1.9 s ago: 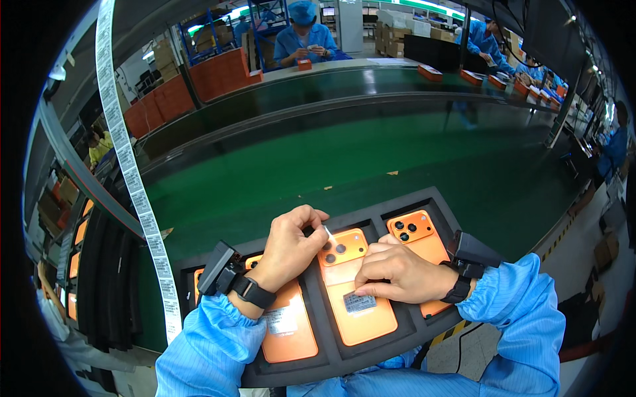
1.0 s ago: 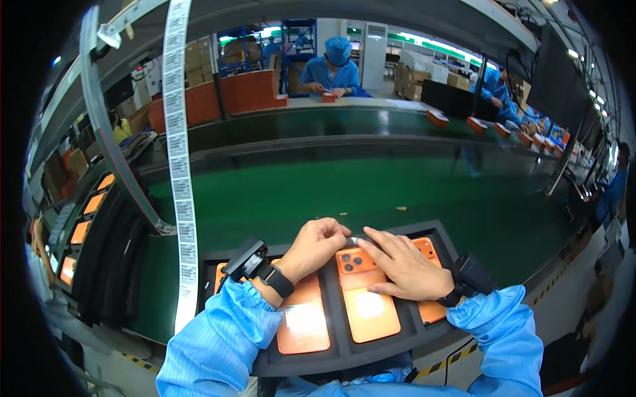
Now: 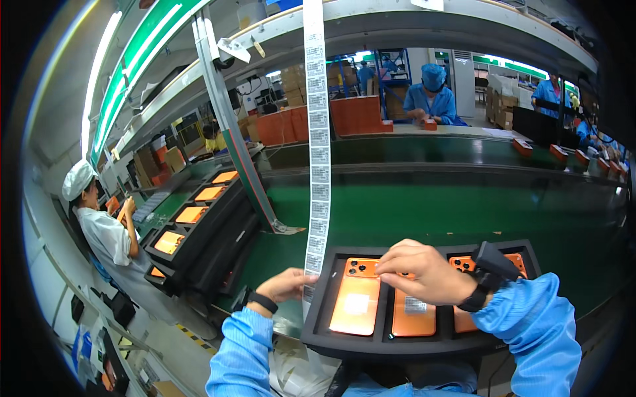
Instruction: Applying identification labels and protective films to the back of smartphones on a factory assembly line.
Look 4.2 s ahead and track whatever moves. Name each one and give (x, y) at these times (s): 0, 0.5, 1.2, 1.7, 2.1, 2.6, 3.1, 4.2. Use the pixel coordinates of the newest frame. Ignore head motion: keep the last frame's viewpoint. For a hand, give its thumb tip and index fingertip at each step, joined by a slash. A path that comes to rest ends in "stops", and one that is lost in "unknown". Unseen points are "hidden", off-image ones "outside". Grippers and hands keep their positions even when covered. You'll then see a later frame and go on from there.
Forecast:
long white label strip: (320, 159) (280, 199) (285, 202) (360, 149) stops
clear film with barcode label: hidden (287, 321) (291, 335) (513, 280) (527, 287) (517, 277) (518, 283) (507, 296)
left hand: (314, 277)/(317, 281) (281, 315)/(297, 316) (275, 307)/(292, 309) (465, 311)/(476, 278) (498, 321)/(496, 307) (496, 318)/(491, 312) (494, 319)/(497, 314) (481, 234)/(480, 240)
right hand: (384, 278)/(381, 273) (302, 323)/(292, 303) (315, 351)/(297, 348) (518, 282)/(525, 269) (544, 278)/(549, 269) (531, 273)/(533, 268) (534, 272)/(533, 266) (508, 292)/(507, 291)

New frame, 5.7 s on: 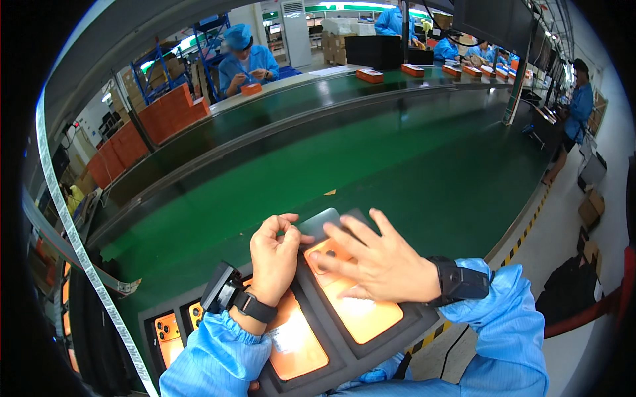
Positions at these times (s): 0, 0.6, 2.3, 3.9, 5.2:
long white label strip: (75, 238) (75, 238) (75, 238) (68, 241) (131, 108)
black foam tray of orange phones: (278, 323) (278, 323) (457, 198) hidden hidden
clear film with barcode label: (286, 337) (286, 337) (487, 188) hidden hidden
clear film with barcode label: (356, 298) (366, 291) (514, 184) hidden hidden
stack of black foam trays: (92, 330) (92, 330) (92, 330) (92, 330) (97, 343)
left hand: (294, 228)/(296, 234) (326, 229)/(333, 252) (380, 256)/(359, 228) outside (125, 395)/(123, 383)
right hand: (344, 295)/(320, 255) (401, 238)/(409, 185) (475, 280)/(475, 273) unknown

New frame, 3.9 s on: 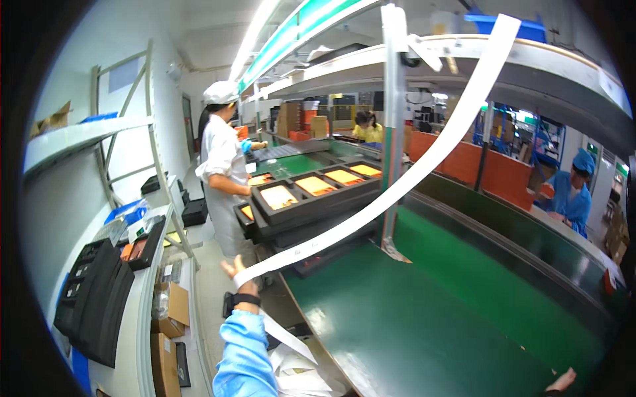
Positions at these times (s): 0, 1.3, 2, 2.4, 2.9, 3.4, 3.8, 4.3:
long white label strip: (417, 174) (578, 200) stops
stack of black foam trays: (318, 220) (320, 229) (331, 254) (355, 282) (398, 330) (461, 348) (464, 338) (477, 334)
black foam tray of orange phones: (323, 185) (324, 187) (336, 200) (357, 238) (426, 291) (492, 309) (490, 290) (500, 294)
left hand: (245, 259)/(227, 257) (255, 248)/(267, 245) (275, 294)/(282, 293) (282, 338)/(290, 341) (324, 378)/(330, 383) outside outside outside

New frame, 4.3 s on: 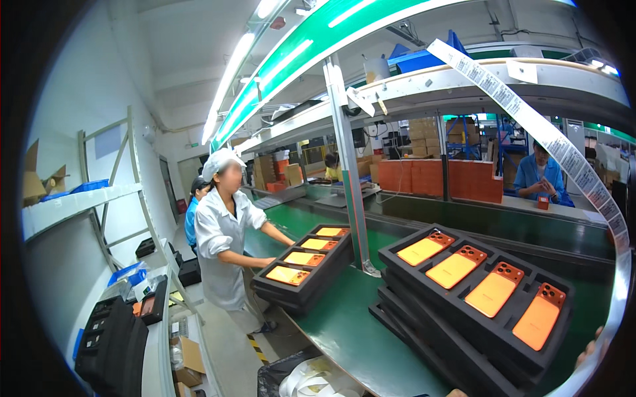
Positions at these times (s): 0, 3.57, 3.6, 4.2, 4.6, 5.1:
stack of black foam trays: (462, 318) (497, 298) stops
black foam tray of orange phones: (477, 280) (512, 275) (512, 275) (506, 266) (492, 316) (429, 395)
left hand: outside (265, 276)/(269, 280) (263, 277)/(267, 279) (303, 298)/(298, 280) (319, 279)/(321, 275) (362, 351)/(364, 331)

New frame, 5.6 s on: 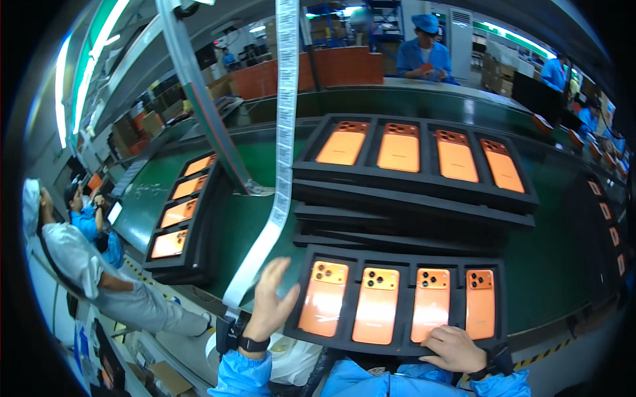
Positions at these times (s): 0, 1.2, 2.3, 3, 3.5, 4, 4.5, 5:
long white label strip: (285, 154) (254, 232) (297, 244) (306, 246) (301, 239) (298, 235) (292, 218) (292, 218)
clear film with barcode label: hidden hidden (299, 349) (302, 350) (298, 347) (298, 347) (343, 310) (348, 303)
left hand: (294, 289)/(286, 259) (237, 321)/(240, 316) (304, 357)/(316, 352) (294, 339)/(312, 332) (291, 336)/(308, 329) (289, 331)/(306, 334) (277, 319)/(267, 303) (306, 331)/(309, 323)
right hand: (420, 360)/(425, 346) (300, 331)/(290, 312) (310, 352)/(301, 339) (312, 346)/(304, 341) (310, 342)/(302, 335) (311, 349)/(305, 343) (360, 310)/(360, 301) (359, 300)/(359, 293)

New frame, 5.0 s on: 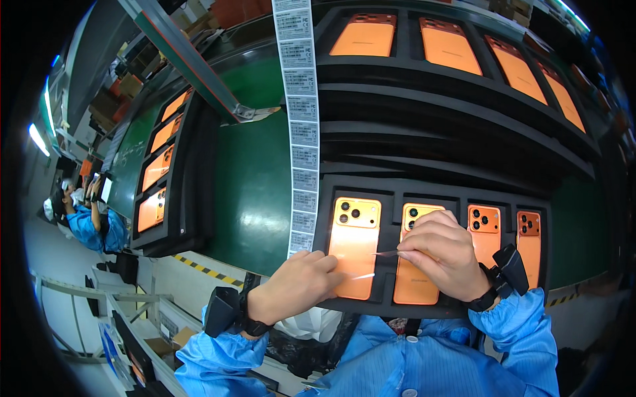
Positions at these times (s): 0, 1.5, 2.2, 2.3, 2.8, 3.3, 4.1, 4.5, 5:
long white label strip: (304, 149) (304, 149) (304, 149) (304, 149) (304, 149) (304, 149) (304, 149) (304, 149) (286, 160)
clear film with barcode label: (385, 255) (356, 257) (354, 253) stops
left hand: (331, 291)/(334, 281) (348, 175)/(347, 168) (350, 173)/(348, 168) (349, 174)/(347, 169) (350, 174)/(348, 169) (350, 174)/(348, 169) (309, 258)/(308, 237) (299, 256)/(286, 239) (293, 302)/(308, 304)
right hand: (403, 254)/(404, 247) (363, 253)/(364, 248) (362, 246)/(364, 243) (362, 246)/(365, 243) (361, 248)/(365, 244) (360, 248)/(364, 244) (358, 279)/(342, 235) (336, 286)/(329, 276) (316, 316)/(309, 301)

